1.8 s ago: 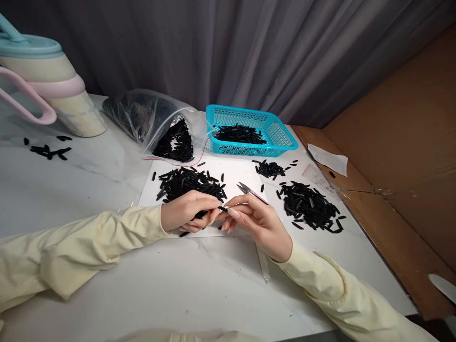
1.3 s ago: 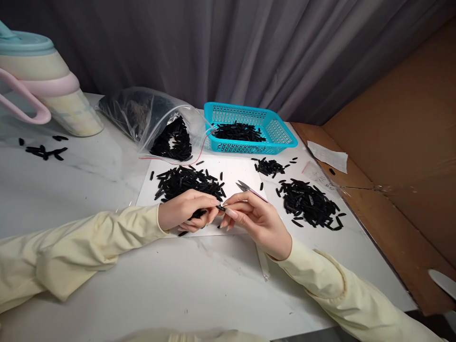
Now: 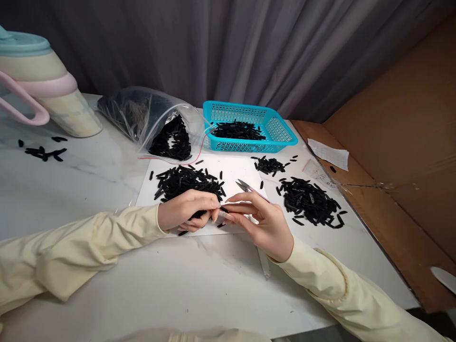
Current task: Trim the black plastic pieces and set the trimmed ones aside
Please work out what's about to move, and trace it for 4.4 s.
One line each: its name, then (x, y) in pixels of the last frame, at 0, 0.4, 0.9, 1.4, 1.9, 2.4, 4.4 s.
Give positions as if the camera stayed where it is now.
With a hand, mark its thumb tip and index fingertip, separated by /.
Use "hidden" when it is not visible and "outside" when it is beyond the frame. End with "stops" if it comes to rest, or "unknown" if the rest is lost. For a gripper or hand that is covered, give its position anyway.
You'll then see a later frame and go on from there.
black plastic piece: (224, 209) (226, 208) (226, 209) (226, 210) (227, 209) (254, 180) hidden
handful of black plastic pieces: (199, 215) (199, 215) (198, 217) (198, 217) (196, 205) (194, 194) hidden
left hand: (220, 202)/(213, 219) (220, 205)/(216, 218) (220, 208)/(218, 218) (220, 208)/(218, 218) (223, 207)/(220, 216) (213, 179)/(204, 200) (202, 181)/(194, 174)
right hand: (229, 214)/(230, 206) (229, 214)/(231, 201) (233, 210)/(233, 200) (237, 209)/(232, 204) (238, 210)/(225, 205) (258, 181)/(250, 181) (313, 238)/(306, 230)

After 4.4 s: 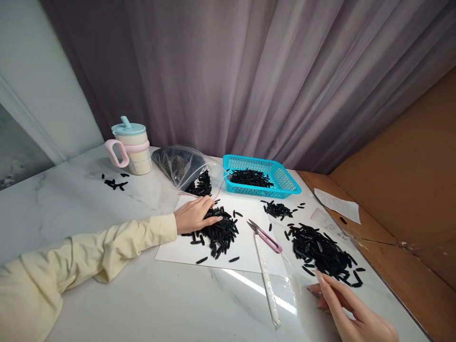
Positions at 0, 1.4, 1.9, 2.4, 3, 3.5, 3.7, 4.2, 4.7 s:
handful of black plastic pieces: hidden hidden hidden (211, 210) (213, 200) (213, 202) (214, 202) (218, 203) (218, 208)
left hand: (220, 217)/(213, 210) (219, 199)/(205, 212) (224, 203)/(203, 208) (224, 201)/(214, 201) (226, 191)/(219, 193) (227, 192)/(216, 195) (228, 196)/(219, 201) (226, 191)/(222, 192) (228, 194)/(227, 196)

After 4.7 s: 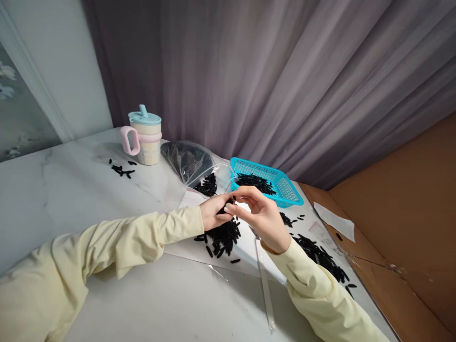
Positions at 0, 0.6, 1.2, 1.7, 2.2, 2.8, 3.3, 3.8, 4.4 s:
black plastic piece: (232, 200) (240, 249) (238, 243) (236, 247) (237, 246) (237, 242) (238, 241) (237, 243) (238, 245)
handful of black plastic pieces: (224, 209) (216, 232) (219, 246) (218, 246) (217, 245) (215, 241) (216, 241) (216, 243) (217, 245)
left hand: (235, 196)/(234, 198) (231, 234)/(229, 239) (230, 248)/(239, 239) (228, 246)/(235, 243) (229, 247)/(234, 243) (230, 245)/(233, 241) (230, 244)/(234, 240) (229, 244)/(235, 242) (230, 247)/(238, 244)
right hand: (230, 206)/(233, 197) (245, 247)/(248, 244) (237, 252)/(239, 247) (239, 251)/(239, 251) (243, 250)/(242, 252) (244, 248)/(241, 250) (243, 246)/(240, 239) (240, 249)/(236, 244) (245, 243)/(239, 249)

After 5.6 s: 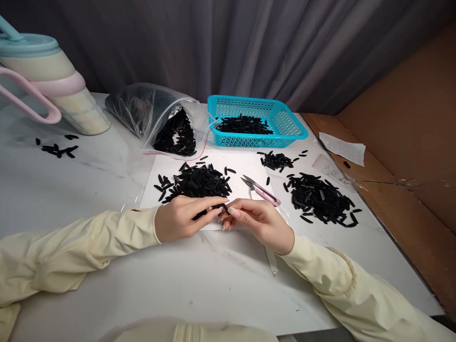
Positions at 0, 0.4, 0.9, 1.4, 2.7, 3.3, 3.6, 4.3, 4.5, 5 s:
black plastic piece: (224, 207) (226, 210) (223, 203) (228, 200) (226, 203) (226, 203) (227, 204) (223, 207) (224, 207) (246, 159)
handful of black plastic pieces: (200, 215) (201, 217) hidden hidden (200, 205) stops
left hand: (217, 210)/(228, 203) (218, 212)/(226, 209) (215, 210)/(221, 210) (219, 212)/(226, 204) (223, 206)/(231, 209) (222, 204)/(231, 204) (223, 203)/(228, 209) (222, 198)/(213, 213) (222, 198)/(213, 214) (218, 182)/(221, 199)
right hand: (230, 210)/(225, 220) (237, 206)/(233, 220) (232, 202)/(223, 206) (232, 207)/(220, 195) (233, 210)/(231, 214) (235, 209)/(229, 212) (233, 208)/(227, 209) (226, 218)/(223, 209) (225, 218)/(223, 208) (248, 160)/(243, 163)

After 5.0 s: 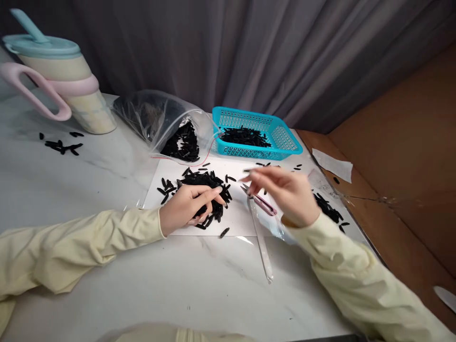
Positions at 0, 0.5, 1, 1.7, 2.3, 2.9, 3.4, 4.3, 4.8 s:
left hand: (221, 190)/(222, 206) (214, 178)/(216, 201) (219, 184)/(212, 204) (226, 205)/(217, 223) (224, 210)/(212, 226) (223, 209)/(212, 227) (222, 209)/(214, 227) (222, 207)/(212, 225) (221, 207)/(210, 226)
right hand: (251, 173)/(245, 174) (214, 198)/(207, 198) (214, 211)/(198, 215) (234, 215)/(224, 221) (230, 219)/(222, 226) (230, 222)/(218, 223) (229, 216)/(222, 227) (227, 226)/(222, 218) (230, 225)/(225, 220)

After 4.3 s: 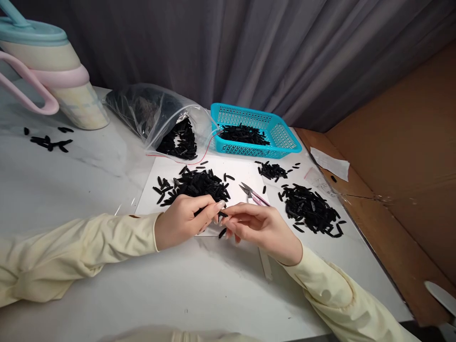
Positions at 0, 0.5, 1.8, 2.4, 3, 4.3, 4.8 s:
handful of black plastic pieces: (199, 212) (199, 212) (200, 214) (199, 215) (199, 215) (201, 227) hidden
right hand: (227, 225)/(221, 217) (229, 224)/(224, 219) (229, 225)/(223, 220) (228, 225)/(222, 222) (231, 220)/(223, 223) (232, 219)/(228, 221) (234, 214)/(232, 216)

